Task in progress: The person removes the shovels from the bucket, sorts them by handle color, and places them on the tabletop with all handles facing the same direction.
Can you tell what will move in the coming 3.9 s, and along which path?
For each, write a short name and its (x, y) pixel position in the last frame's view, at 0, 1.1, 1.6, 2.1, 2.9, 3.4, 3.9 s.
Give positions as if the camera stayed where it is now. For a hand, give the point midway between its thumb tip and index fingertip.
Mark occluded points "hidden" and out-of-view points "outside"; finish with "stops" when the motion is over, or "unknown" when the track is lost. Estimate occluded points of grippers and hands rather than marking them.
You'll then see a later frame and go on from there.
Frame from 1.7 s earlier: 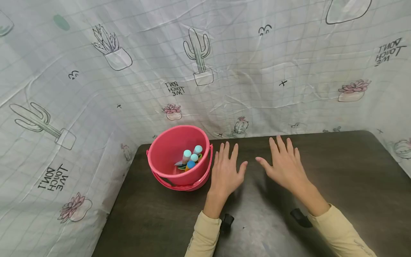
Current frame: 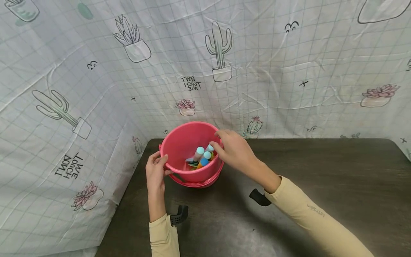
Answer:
light blue shovel with white handle: (196, 158) (196, 158) (196, 158) (196, 158) (193, 154) (193, 154) (194, 149)
right hand: (220, 141) (200, 148) (199, 151) (200, 148) (200, 145) (200, 145) (207, 139)

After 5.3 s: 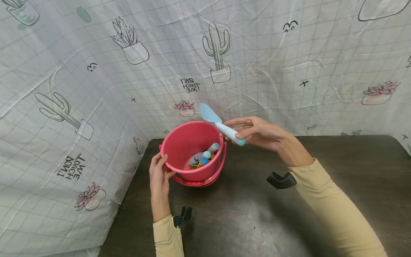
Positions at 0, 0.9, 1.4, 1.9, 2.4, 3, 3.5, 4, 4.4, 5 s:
light blue shovel with white handle: (220, 126) (254, 120) (267, 127) (274, 134) (278, 140) (278, 145) (276, 150) (274, 152) stops
right hand: (235, 131) (264, 123) (272, 133) (277, 141) (282, 145) (281, 151) (280, 154) (280, 156) (280, 160) (280, 161)

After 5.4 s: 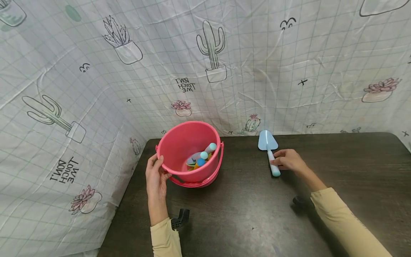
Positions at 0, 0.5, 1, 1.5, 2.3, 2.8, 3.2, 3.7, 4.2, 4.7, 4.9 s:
right hand: (279, 159) (282, 153) (274, 143) (268, 140) (258, 141) (247, 140) (238, 142) (226, 140) (214, 138) (204, 140) (201, 142)

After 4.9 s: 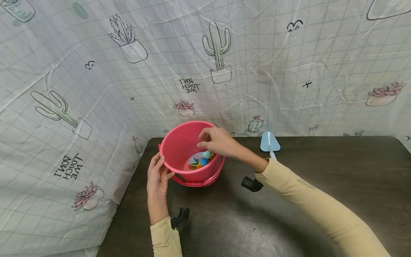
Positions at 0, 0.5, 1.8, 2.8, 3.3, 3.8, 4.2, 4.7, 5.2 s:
light blue shovel with white handle: (210, 152) (210, 152) (210, 152) (210, 152) (206, 153) (201, 154) (199, 153) (196, 151) (195, 149)

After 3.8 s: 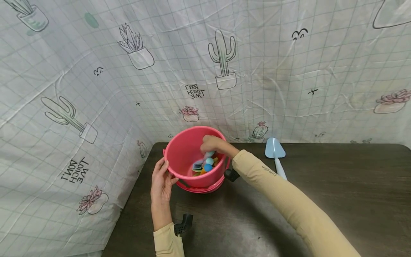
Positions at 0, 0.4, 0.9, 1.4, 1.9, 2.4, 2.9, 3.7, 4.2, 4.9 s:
light blue shovel with white handle: (205, 158) (203, 158) (200, 156) (199, 154) (200, 150) (201, 147) (205, 144) (213, 137) (224, 129) (251, 129)
right hand: (213, 150) (211, 150) (210, 150) (211, 148) (212, 144) (214, 144) (217, 142) (224, 137) (235, 131) (260, 131)

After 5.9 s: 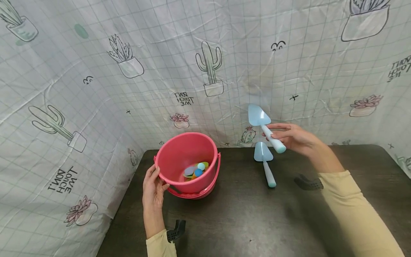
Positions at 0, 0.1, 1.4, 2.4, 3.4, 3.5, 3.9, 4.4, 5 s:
light blue shovel with white handle: (266, 129) (267, 129) (288, 140) (292, 154) (291, 161) stops
right hand: (275, 132) (276, 132) (296, 144) (301, 158) (301, 165) (300, 165) (301, 165) (300, 163) (295, 152)

